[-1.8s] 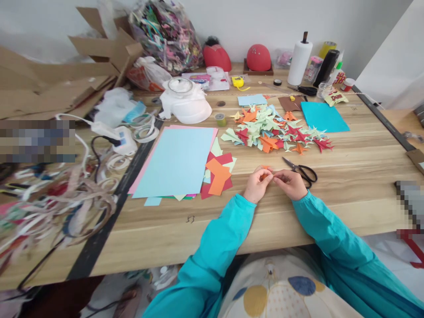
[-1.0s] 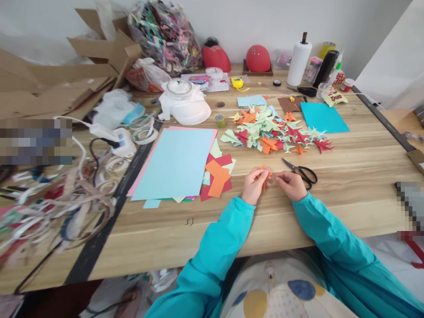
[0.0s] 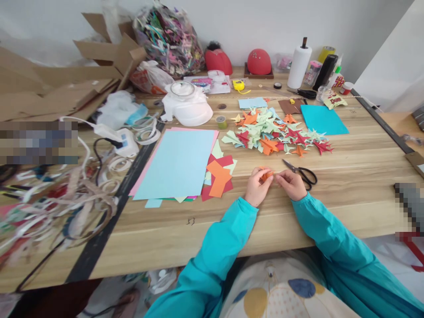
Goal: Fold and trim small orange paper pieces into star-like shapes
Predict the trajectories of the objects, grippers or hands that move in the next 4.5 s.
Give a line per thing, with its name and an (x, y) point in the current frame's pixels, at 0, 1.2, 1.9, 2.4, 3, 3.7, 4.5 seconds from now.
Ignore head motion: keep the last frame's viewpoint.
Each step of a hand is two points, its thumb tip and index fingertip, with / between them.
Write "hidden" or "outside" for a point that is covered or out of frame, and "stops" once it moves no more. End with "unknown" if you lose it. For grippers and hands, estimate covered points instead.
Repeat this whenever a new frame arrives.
small orange folded paper star: (266, 176) (276, 172) (276, 177) (278, 179) (272, 175) (270, 179) (266, 179)
left hand: (273, 176)/(273, 171) (270, 175)/(267, 158) (272, 176)/(278, 170) (277, 181)/(280, 176) (276, 181)/(276, 174) (275, 180)/(271, 180) (275, 179)/(271, 178)
right hand: (275, 178)/(275, 180) (284, 172)/(284, 174) (279, 168)/(279, 170) (278, 170)/(279, 173) (278, 173)/(277, 171) (274, 180)/(274, 180) (274, 182)/(274, 179)

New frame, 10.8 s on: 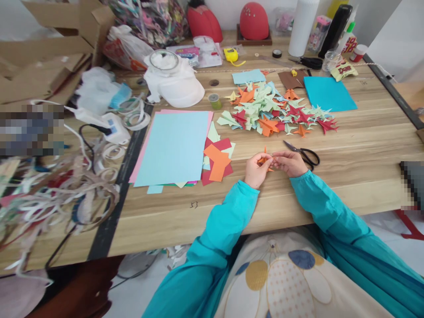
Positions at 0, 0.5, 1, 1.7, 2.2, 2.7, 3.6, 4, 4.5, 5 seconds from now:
left hand: (274, 158)/(272, 159) (274, 159)/(272, 159) (274, 159)/(273, 160) (273, 158)/(271, 157) (273, 158)/(271, 158) (273, 158)/(271, 159) (275, 160)/(278, 158) (274, 162)/(278, 152) (273, 158)/(269, 148) (273, 160)/(273, 152)

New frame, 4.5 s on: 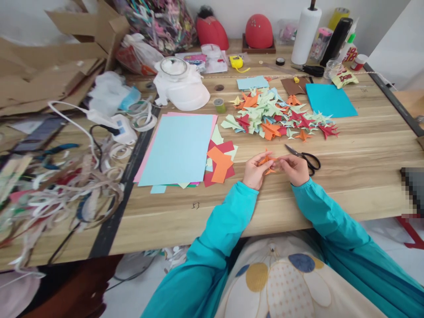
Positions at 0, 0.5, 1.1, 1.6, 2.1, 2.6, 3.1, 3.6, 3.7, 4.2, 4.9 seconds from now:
left hand: (274, 161)/(271, 152) (275, 163)/(275, 155) (276, 163)/(275, 156) (276, 164)/(274, 163) (280, 167)/(278, 165) (279, 166)/(278, 165) (275, 162)/(273, 160) stops

